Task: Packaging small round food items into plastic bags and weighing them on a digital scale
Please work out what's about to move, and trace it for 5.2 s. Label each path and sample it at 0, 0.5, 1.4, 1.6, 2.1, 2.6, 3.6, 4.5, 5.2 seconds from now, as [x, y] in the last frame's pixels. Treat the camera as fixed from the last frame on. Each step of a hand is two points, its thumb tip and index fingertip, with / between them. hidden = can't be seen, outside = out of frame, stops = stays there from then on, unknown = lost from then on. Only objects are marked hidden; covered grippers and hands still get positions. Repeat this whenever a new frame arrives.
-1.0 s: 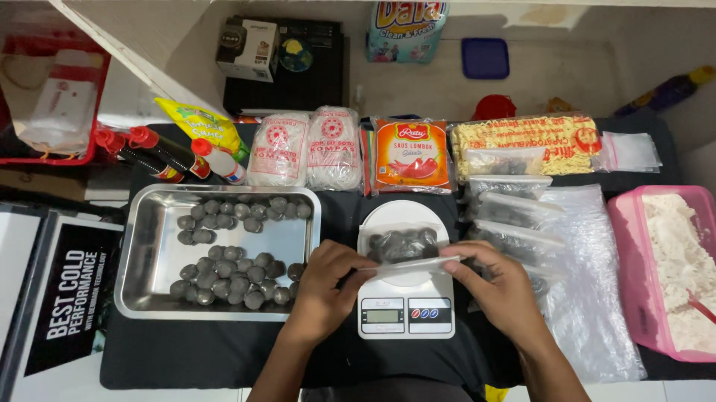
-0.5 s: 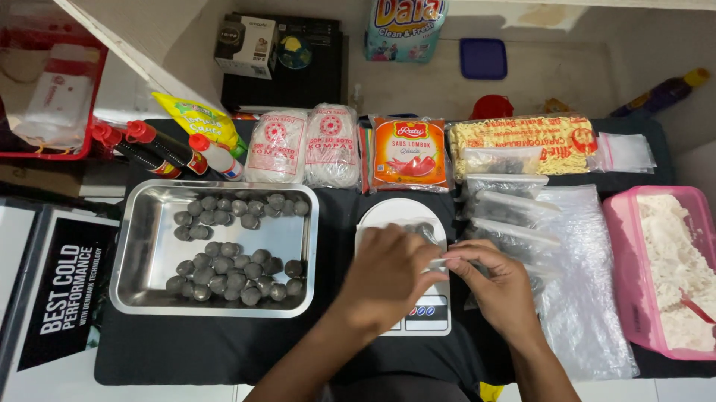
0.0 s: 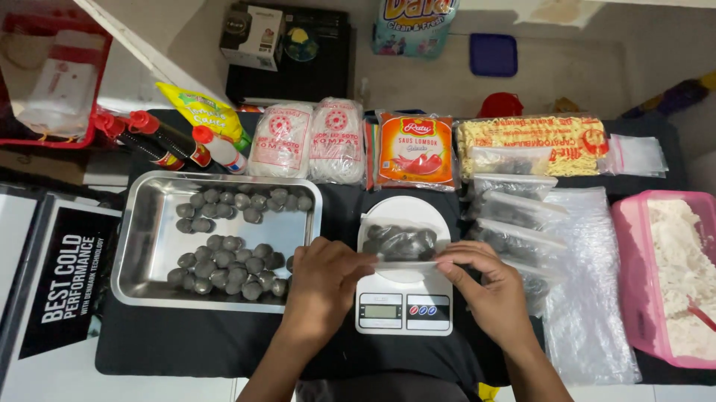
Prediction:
clear zip bag of dark round balls: [402, 247] [403, 243] [403, 249] [404, 249] [406, 253] [404, 258] [406, 250] [404, 246] [448, 296]
left hand: [370, 269]/[379, 263] [328, 273]/[363, 243] [349, 279]/[375, 280] [416, 301]/[411, 272] [358, 291]/[374, 291] [359, 291]/[356, 286] [368, 268]/[375, 259] [362, 227]/[365, 217] [399, 271]/[404, 267]
right hand: [443, 265]/[437, 264] [447, 257]/[445, 246] [450, 283]/[438, 269] [450, 290]/[435, 276] [451, 295]/[432, 284] [444, 296]/[441, 281] [448, 276]/[443, 263] [453, 227]/[447, 224] [500, 282]/[487, 278]

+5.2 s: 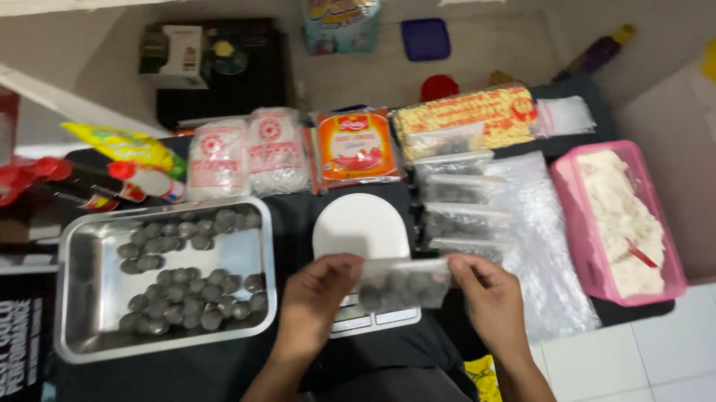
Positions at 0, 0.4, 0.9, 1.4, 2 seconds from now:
clear zip bag of dark round balls: [404, 285] [480, 294] [478, 287] [479, 288] [501, 287]
left hand: [355, 269]/[360, 264] [440, 279]/[444, 275] [442, 269]/[445, 263] [446, 276]/[448, 265] [383, 252]/[384, 240]
right hand: [455, 261]/[444, 259] [528, 276]/[517, 275] [520, 264]/[508, 261] [522, 267]/[515, 259] [421, 254]/[416, 244]

